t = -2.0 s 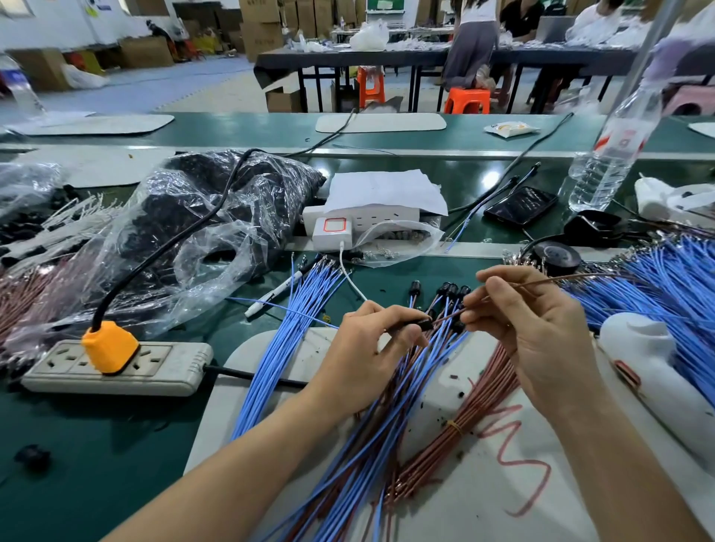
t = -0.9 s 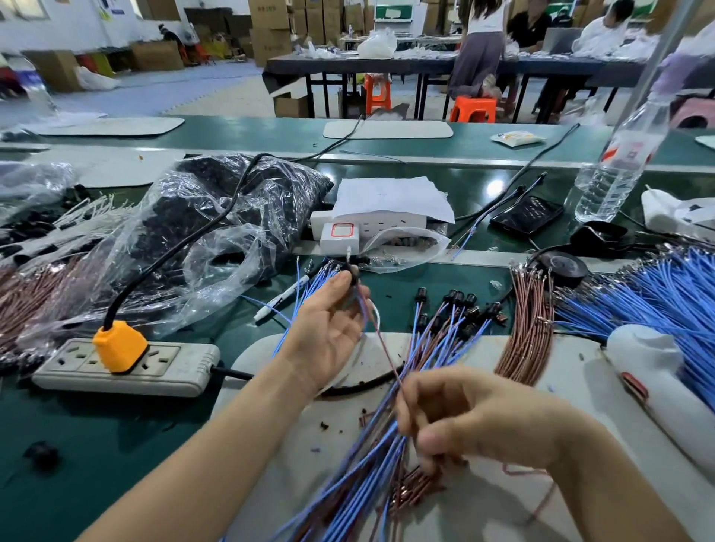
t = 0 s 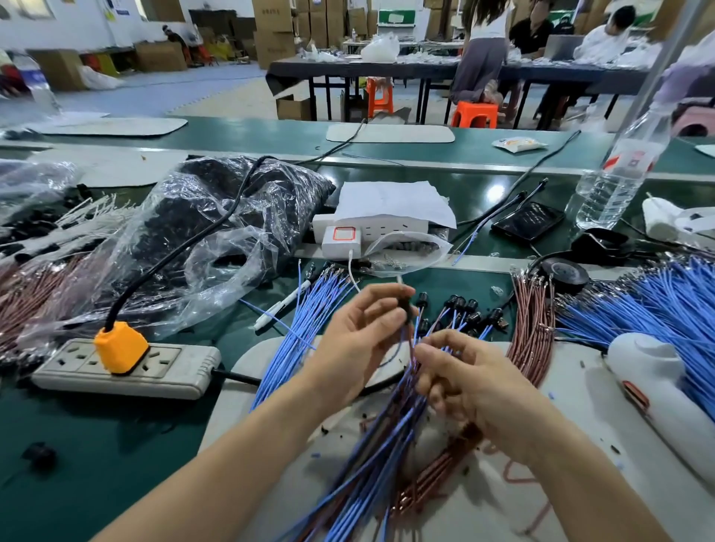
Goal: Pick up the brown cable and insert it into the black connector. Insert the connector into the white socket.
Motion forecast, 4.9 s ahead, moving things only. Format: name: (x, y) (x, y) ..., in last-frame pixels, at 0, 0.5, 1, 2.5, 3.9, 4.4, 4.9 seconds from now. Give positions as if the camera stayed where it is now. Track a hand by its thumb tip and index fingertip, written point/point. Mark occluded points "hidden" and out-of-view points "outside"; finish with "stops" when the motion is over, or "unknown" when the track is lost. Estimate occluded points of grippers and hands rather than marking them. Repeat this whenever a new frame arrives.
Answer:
black connector with blue lead: (404, 306) (425, 323) (441, 346) (443, 347) (407, 316) (430, 337) (429, 339)
brown cable: (411, 363) (413, 423) (404, 443) (404, 460) (390, 407) (400, 442) (384, 447)
small clear-white socket insert: hidden hidden hidden hidden hidden (457, 324) (445, 334)
left hand: (403, 316)/(409, 295) (423, 333)/(437, 306) (439, 348)/(441, 328) (434, 348)/(445, 330) (407, 326)/(417, 313) (427, 345)/(443, 328) (424, 348)/(439, 327)
right hand: (413, 356)/(410, 359) (412, 355)/(423, 356) (424, 356)/(432, 347) (425, 362)/(435, 359) (430, 278)/(433, 277) (465, 323)/(464, 311) (443, 338)/(446, 333)

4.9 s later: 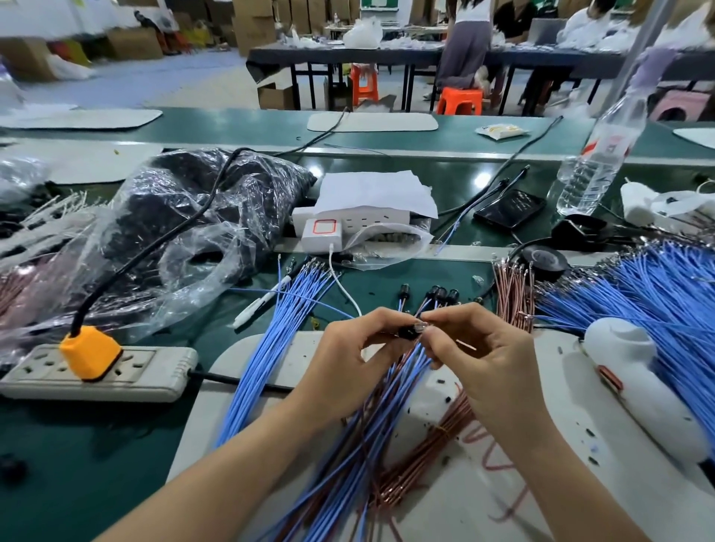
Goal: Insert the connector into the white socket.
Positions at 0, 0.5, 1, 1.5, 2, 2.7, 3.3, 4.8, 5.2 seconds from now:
black connector with blue lead: (408, 332) (409, 341) (411, 345) (414, 355) (419, 362) (424, 360) (415, 348) (416, 359) (422, 344)
brown cable: (364, 441) (347, 443) (343, 446) (339, 449) (339, 457) (344, 453) (342, 451) (336, 447) (345, 446)
small clear-white socket insert: (421, 327) (419, 338) (421, 343) (425, 353) (431, 361) (434, 360) (428, 350) hidden hidden
left hand: (403, 340)/(417, 320) (413, 348)/(417, 333) (410, 351)/(411, 350) (417, 367)/(417, 359) (419, 373)/(420, 366) (418, 361)/(424, 357) (407, 341)/(421, 337) (417, 364)/(417, 365) (414, 343)/(426, 339)
right hand: (420, 331)/(422, 326) (421, 341)/(412, 336) (424, 347)/(416, 343) (424, 354)/(418, 351) (433, 361)/(424, 359) (436, 356)/(429, 360) (434, 344)/(429, 344) (425, 367)/(426, 366) (430, 341)/(428, 338)

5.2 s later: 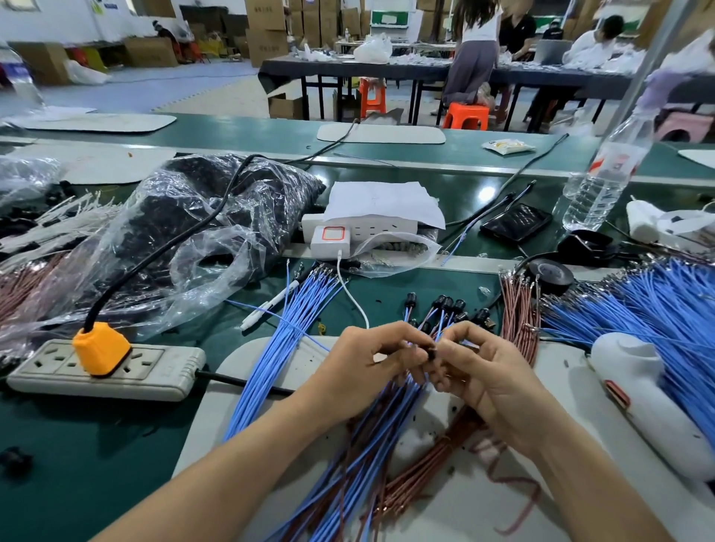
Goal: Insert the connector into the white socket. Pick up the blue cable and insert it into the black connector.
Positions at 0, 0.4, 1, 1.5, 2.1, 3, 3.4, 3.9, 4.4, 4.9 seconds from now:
black connector with blue lead: (429, 353) (433, 361) (559, 301) (483, 322) hidden hidden hidden hidden hidden hidden
brown cable: (350, 453) (361, 448) (407, 373) hidden hidden hidden hidden hidden hidden hidden
blue cable: hidden hidden hidden (286, 330) (282, 358) (534, 322) (539, 327) (559, 320) (557, 340) (550, 369)
black connector: hidden hidden hidden hidden hidden hidden hidden (393, 325) (408, 343) (409, 343)
left hand: (421, 352)/(433, 348) (425, 350)/(448, 344) (336, 402)/(365, 403) (285, 354)/(277, 350) (283, 354)/(277, 347) (232, 289)/(236, 282) (203, 248)/(208, 241) (397, 333)/(398, 300) (406, 352)/(421, 332) (407, 351)/(416, 332)
right hand: (438, 350)/(436, 347) (436, 356)/(398, 354) (555, 299)/(554, 296) (468, 334)/(494, 295) (276, 330)/(269, 362) (513, 298)/(483, 308) (502, 311)/(485, 322) (462, 333)/(455, 321) (500, 318)/(475, 306) (480, 321)/(448, 328)

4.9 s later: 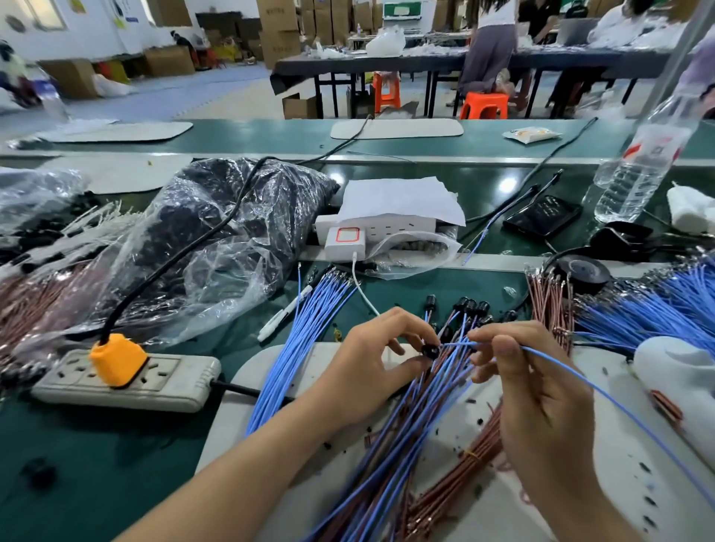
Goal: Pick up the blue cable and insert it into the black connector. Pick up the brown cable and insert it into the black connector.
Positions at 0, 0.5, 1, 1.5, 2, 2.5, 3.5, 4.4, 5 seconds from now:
blue cable: (592, 386) (592, 396) (555, 418) (562, 338) (375, 308) (373, 306) (375, 303) (362, 263) (385, 290)
black connector: (430, 351) (431, 355) (432, 358) (516, 320) (480, 341) (469, 362) (446, 360) (393, 326) (430, 384)
brown cable: hidden hidden hidden hidden hidden hidden hidden (537, 371) (552, 345)
left hand: (428, 359)/(437, 339) (428, 361)/(437, 345) (433, 359)/(420, 327) (374, 323)/(408, 326) (433, 346)/(436, 306) (447, 358)/(446, 352) (432, 354)/(436, 347) (407, 326)/(416, 317) (449, 371)/(460, 371)
right hand: (509, 330)/(473, 337) (492, 337)/(460, 346) (443, 350)/(420, 335) (533, 317)/(525, 316) (460, 342)/(469, 335) (453, 359)/(458, 350) (434, 367)/(432, 338) (522, 360)/(541, 383) (560, 320)/(561, 330)

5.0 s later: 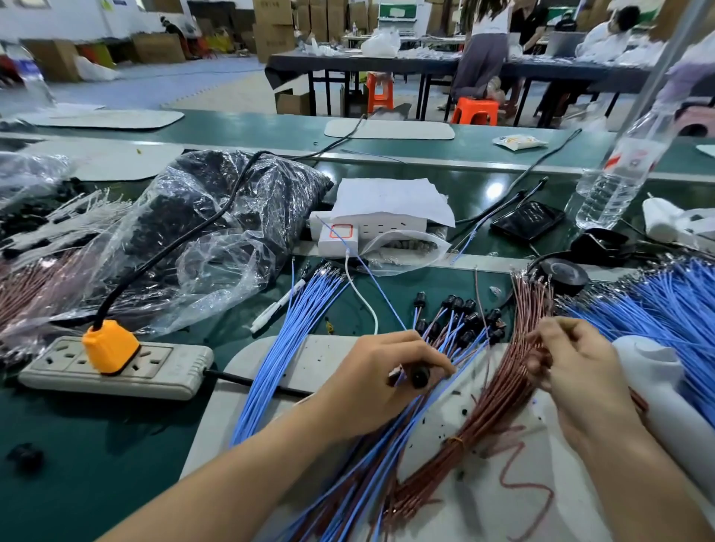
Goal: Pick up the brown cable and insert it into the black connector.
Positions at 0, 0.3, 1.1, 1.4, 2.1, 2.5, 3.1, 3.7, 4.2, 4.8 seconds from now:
blue cable: (378, 285) (390, 295) (375, 284) (365, 263) (372, 268) (369, 245) (359, 263) (353, 273) (357, 273) (358, 265)
black connector: (418, 375) (435, 416) (394, 356) (389, 347) (395, 345) (400, 322) (419, 340) (423, 344) (417, 330) (366, 296)
brown cable: (533, 341) (575, 342) (526, 331) (523, 327) (537, 306) (578, 306) (562, 309) (552, 313) (533, 321) (386, 384)
left hand: (436, 363)/(447, 363) (427, 407)/(462, 406) (420, 348)/(428, 344) (416, 342)/(415, 285) (431, 349)/(432, 330) (410, 331)/(411, 312) (432, 346)/(438, 326) (436, 353)/(438, 330) (432, 344)/(427, 328) (365, 284)/(377, 291)
right hand: (541, 318)/(541, 327) (636, 302)/(640, 303) (574, 294)/(546, 294) (543, 304)/(505, 311) (503, 315)/(472, 316) (564, 303)/(529, 306) (549, 305)/(515, 311) (505, 311)/(474, 325) (417, 367)/(415, 334) (403, 460)/(392, 449)

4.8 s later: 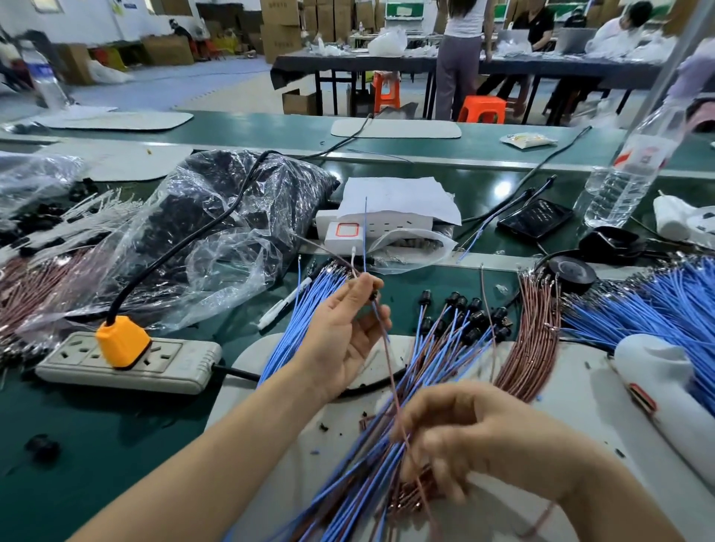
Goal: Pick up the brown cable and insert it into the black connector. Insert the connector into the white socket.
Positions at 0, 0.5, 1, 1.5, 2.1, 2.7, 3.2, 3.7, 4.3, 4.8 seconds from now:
blue cable: (364, 263) (383, 279) (372, 275) (373, 273) (373, 273) (353, 242) (346, 233) (358, 244) (367, 257) (369, 259)
black connector: (372, 293) (344, 291) (440, 345) (447, 351) (449, 351) (382, 289) (377, 287) (407, 305) (420, 327) (425, 320)
brown cable: (392, 380) (387, 377) (419, 438) (416, 448) (422, 450) (434, 421) (410, 370) (444, 405) (451, 411) (456, 424)
small clear-white socket insert: hidden hidden hidden hidden hidden hidden hidden (440, 311) (437, 326) (453, 312)
left hand: (371, 281)/(383, 288) (346, 274)/(358, 278) (450, 348)/(445, 327) (453, 352)/(451, 330) (455, 354)/(458, 331) (397, 293)/(393, 292) (392, 289)/(390, 281) (406, 310)/(414, 288) (422, 331)/(435, 308) (420, 330)/(431, 308)
right hand: (408, 454)/(398, 443) (394, 459)/(409, 465) (432, 359)/(436, 356) (433, 357)/(438, 356) (437, 357)/(434, 356) (431, 280)/(415, 269) (399, 252)/(393, 246) (436, 305)/(441, 297) (439, 335)/(440, 317) (464, 320)/(463, 303)

